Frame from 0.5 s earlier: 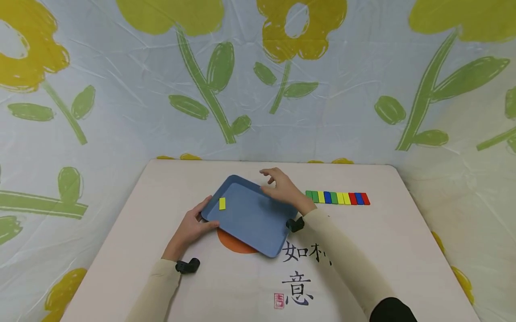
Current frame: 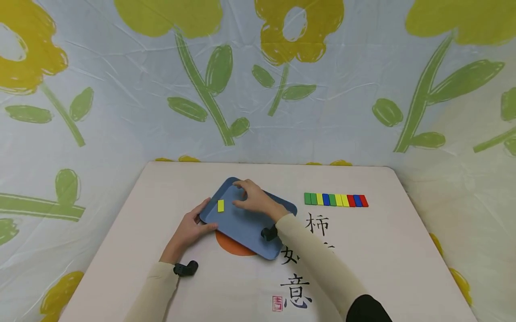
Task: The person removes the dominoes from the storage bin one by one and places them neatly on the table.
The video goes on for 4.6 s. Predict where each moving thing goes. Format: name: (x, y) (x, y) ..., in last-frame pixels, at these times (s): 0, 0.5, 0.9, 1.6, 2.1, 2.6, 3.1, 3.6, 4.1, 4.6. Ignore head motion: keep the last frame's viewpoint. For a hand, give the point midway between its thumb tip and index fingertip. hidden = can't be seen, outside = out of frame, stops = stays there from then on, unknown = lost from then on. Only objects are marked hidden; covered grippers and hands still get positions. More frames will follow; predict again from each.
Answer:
yellow domino: (221, 206) (221, 206) (220, 205) (223, 204) (230, 199) (244, 191) (268, 187) (300, 189) (328, 193) (351, 194)
right hand: (233, 194) (222, 203) (219, 205) (222, 205) (228, 201) (243, 192) (267, 187) (301, 190) (328, 195) (353, 196)

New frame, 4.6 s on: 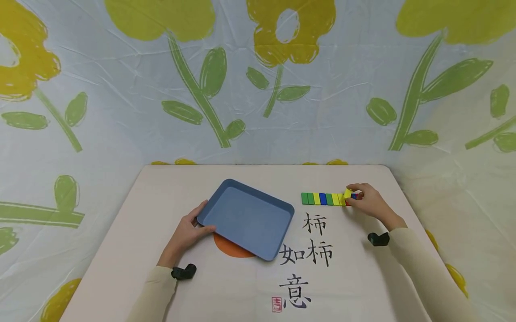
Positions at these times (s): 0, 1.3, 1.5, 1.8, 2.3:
yellow domino: (347, 193) (366, 198) stops
right hand: (349, 195) (369, 201) stops

